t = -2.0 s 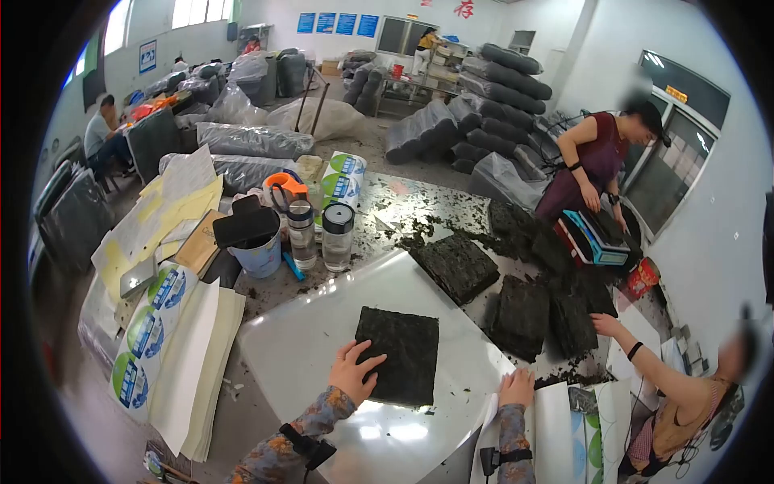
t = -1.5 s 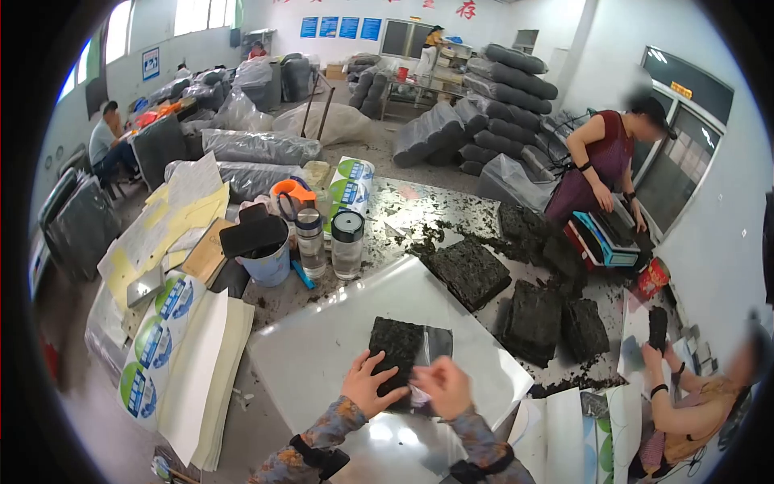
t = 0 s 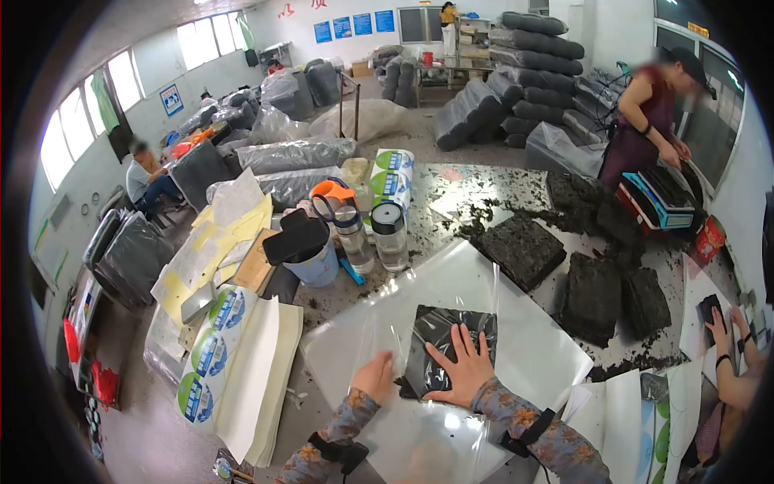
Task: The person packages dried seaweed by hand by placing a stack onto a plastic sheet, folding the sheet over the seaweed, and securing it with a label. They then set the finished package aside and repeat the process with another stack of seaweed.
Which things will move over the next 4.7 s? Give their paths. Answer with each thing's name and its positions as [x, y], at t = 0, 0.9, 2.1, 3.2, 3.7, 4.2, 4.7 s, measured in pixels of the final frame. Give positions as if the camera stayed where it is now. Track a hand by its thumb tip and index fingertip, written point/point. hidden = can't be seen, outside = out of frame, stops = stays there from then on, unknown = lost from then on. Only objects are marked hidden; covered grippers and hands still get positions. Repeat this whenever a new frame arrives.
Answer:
dried seaweed stack: [450, 353] [454, 355] [455, 354] [454, 352] [447, 385] [451, 374] [455, 377]
clear plastic sheet: [441, 357] [453, 360] [455, 360] [454, 348] [447, 368] [451, 374] [455, 377]
left hand: [384, 372]/[380, 353] [461, 376]/[464, 348] [455, 402]/[462, 373] [449, 344]/[433, 294] [444, 377]/[450, 338] [445, 374]/[456, 345] [448, 401]/[458, 368]
right hand: [427, 396]/[430, 345] [446, 360]/[444, 334] [478, 411]/[490, 370] [455, 348]/[477, 306] [452, 296]/[467, 284] [442, 408]/[439, 382] [515, 381]/[523, 366]

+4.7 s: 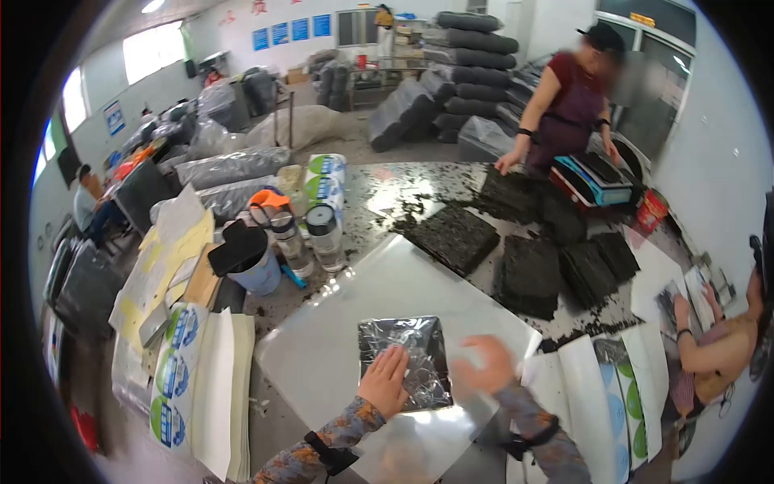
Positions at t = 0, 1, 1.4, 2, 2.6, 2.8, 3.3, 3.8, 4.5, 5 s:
dried seaweed stack: [404, 363] [416, 364] [415, 364] [406, 363] [403, 359] [403, 362] [365, 377] [368, 386] [371, 383] [375, 380]
clear plastic sheet: [404, 363] [416, 364] [415, 364] [406, 363] [403, 359] [403, 362] [365, 377] [368, 386] [371, 383] [375, 380]
round blue label: hidden [613, 467] [613, 467] [608, 367] [401, 362] [403, 359] hidden hidden hidden hidden
round green and blue label: [168, 421] [168, 421] [168, 421] [168, 421] [168, 421] [168, 421] [168, 421] [169, 417] [237, 436] [373, 374]
left hand: [402, 388]/[406, 355] [394, 388]/[410, 356] [397, 389]/[412, 356] [405, 390]/[413, 359] [385, 376]/[385, 358] [363, 358]/[355, 346] [276, 408]/[273, 398] [185, 435]/[186, 435] [233, 439]/[225, 424] [367, 414]/[374, 398]
right hand: [463, 360]/[467, 344] [591, 481]/[593, 479] [591, 480]/[608, 472] [564, 381]/[582, 355] [390, 357]/[391, 326] [374, 384]/[372, 345] [410, 389]/[410, 374] [425, 409]/[405, 400] [400, 435]/[385, 426] [371, 391]/[358, 373]

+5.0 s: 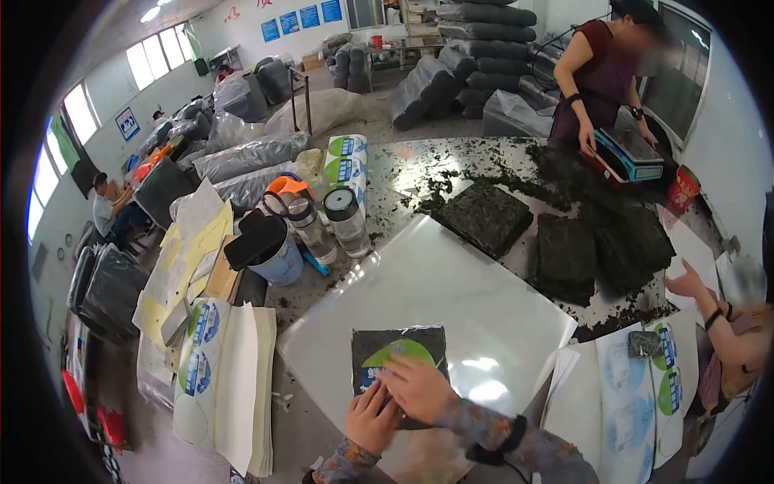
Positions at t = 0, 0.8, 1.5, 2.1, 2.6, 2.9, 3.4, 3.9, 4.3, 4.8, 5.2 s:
dried seaweed stack: [400, 375] [278, 467] hidden hidden hidden hidden hidden hidden hidden hidden hidden
dried seaweed stack: [565, 258] [556, 260] [463, 318] [436, 327] [437, 333] [434, 335] stops
clear plastic sheet: [400, 375] [278, 467] hidden hidden hidden hidden hidden hidden hidden hidden hidden
round green and blue label: [398, 369] [281, 468] hidden hidden hidden hidden hidden hidden hidden hidden hidden
left hand: [391, 411]/[399, 394] [261, 475]/[267, 458] [441, 360]/[407, 307] [420, 355]/[393, 338] [439, 352]/[445, 334] [438, 353]/[443, 335] [438, 353]/[443, 334] [439, 353]/[443, 334] [444, 354]/[435, 337] [390, 331]/[383, 314] [295, 355]/[293, 350]
right hand: [396, 387]/[382, 368] [577, 259]/[589, 268] [469, 355]/[490, 318] [454, 368]/[481, 335] [542, 324]/[544, 317] [545, 325]/[550, 321] [558, 325]/[564, 326] [561, 325]/[565, 328] [435, 331]/[445, 333] [409, 364]/[411, 320] [409, 371]/[409, 323]

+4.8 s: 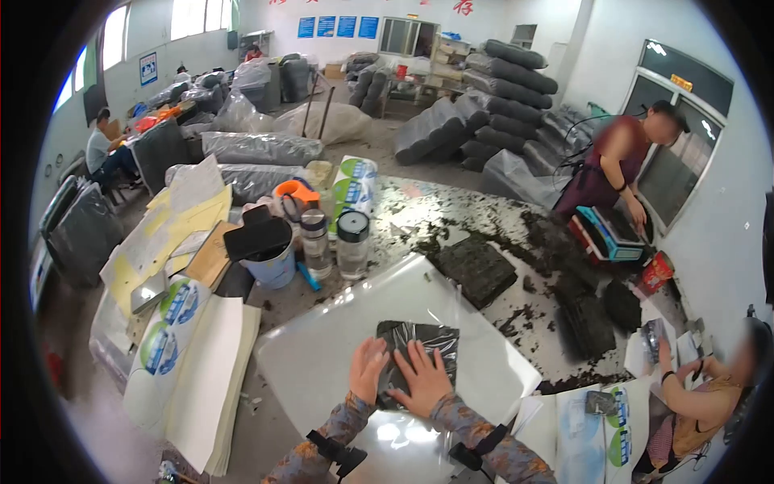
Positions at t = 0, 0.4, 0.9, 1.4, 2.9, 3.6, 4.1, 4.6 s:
dried seaweed stack: [416, 365] [414, 368] [416, 367] [415, 368] [419, 367] [417, 368] [411, 398] [416, 393]
clear plastic sheet: [397, 373] [390, 370] [391, 369] [398, 370] [411, 374] [409, 363] [405, 383] [408, 393]
left hand: [378, 357]/[371, 339] [273, 361]/[271, 356] [298, 367]/[298, 360] [370, 368]/[348, 340] [424, 414]/[430, 382] [415, 356]/[393, 308] [412, 388]/[419, 350] [409, 376]/[418, 351]
right hand: [390, 391]/[399, 350] [389, 397]/[398, 353] [389, 400]/[398, 354] [387, 402]/[395, 354] [420, 470]/[401, 456] [416, 344]/[443, 309] [425, 314]/[434, 304] [405, 431]/[407, 389]

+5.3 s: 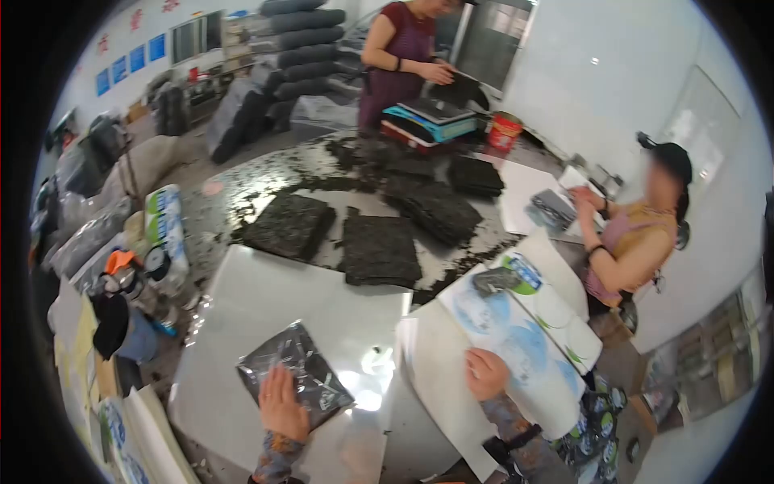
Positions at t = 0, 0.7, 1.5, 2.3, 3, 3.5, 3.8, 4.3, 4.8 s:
dried seaweed stack: [294, 378] [298, 378] [287, 382] [288, 384] [267, 402] [260, 409] [263, 407] [259, 404] [261, 413]
clear plastic sheet: [294, 378] [298, 378] [287, 382] [288, 384] [267, 402] [260, 409] [263, 407] [259, 404] [261, 413]
round blue label: [522, 351] [522, 344] [296, 375] [281, 386] hidden hidden hidden hidden hidden
round green and blue label: [132, 473] [132, 473] [132, 473] [132, 473] [129, 473] [134, 477] hidden [259, 405] [261, 412]
left hand: [300, 410]/[286, 374] [296, 406]/[286, 372] [307, 401]/[300, 375] [256, 392]/[245, 383] [149, 481]/[142, 480] [136, 481]/[138, 483] unknown
right hand: [469, 365]/[469, 356] [502, 370]/[511, 361] [329, 404]/[308, 374] [283, 387]/[271, 341] [317, 400]/[309, 400] [310, 451]/[293, 441] [325, 434]/[315, 422] [291, 429]/[275, 419] [408, 261]/[419, 246]

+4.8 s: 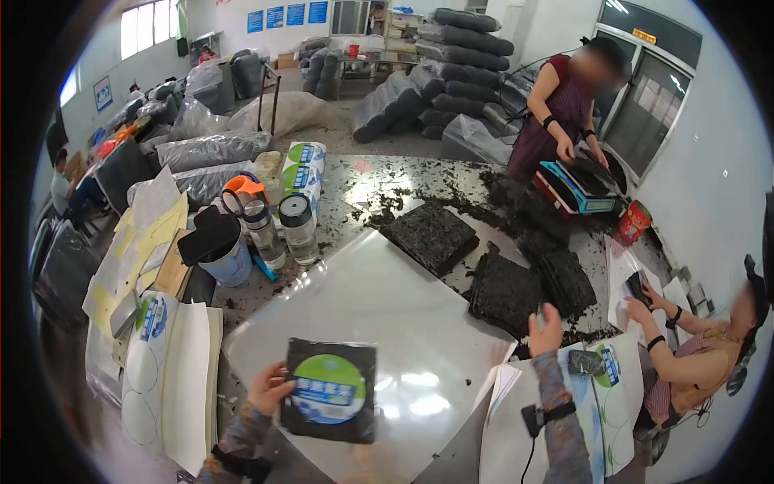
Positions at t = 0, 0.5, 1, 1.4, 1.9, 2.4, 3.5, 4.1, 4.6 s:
dried seaweed stack: [504, 294] [499, 286] [397, 361] [382, 345] stops
clear plastic sheet: [373, 345] [373, 345] [373, 345] [373, 345] [369, 353] [365, 353] [358, 351] [357, 354] [368, 348]
left hand: [293, 386]/[284, 363] [276, 446]/[274, 428] [382, 395]/[364, 357] [357, 366]/[336, 340] [370, 366]/[378, 350] [388, 384]/[373, 351] [368, 364]/[362, 364] [241, 358]/[237, 354] [314, 366]/[296, 338]
right hand: [530, 316]/[543, 306] [517, 297]/[521, 289] [404, 385]/[416, 355] [395, 367]/[424, 353] [503, 344]/[507, 342] [427, 329]/[436, 322] [395, 336]/[398, 327] [358, 383]/[364, 336] [358, 390]/[362, 337]

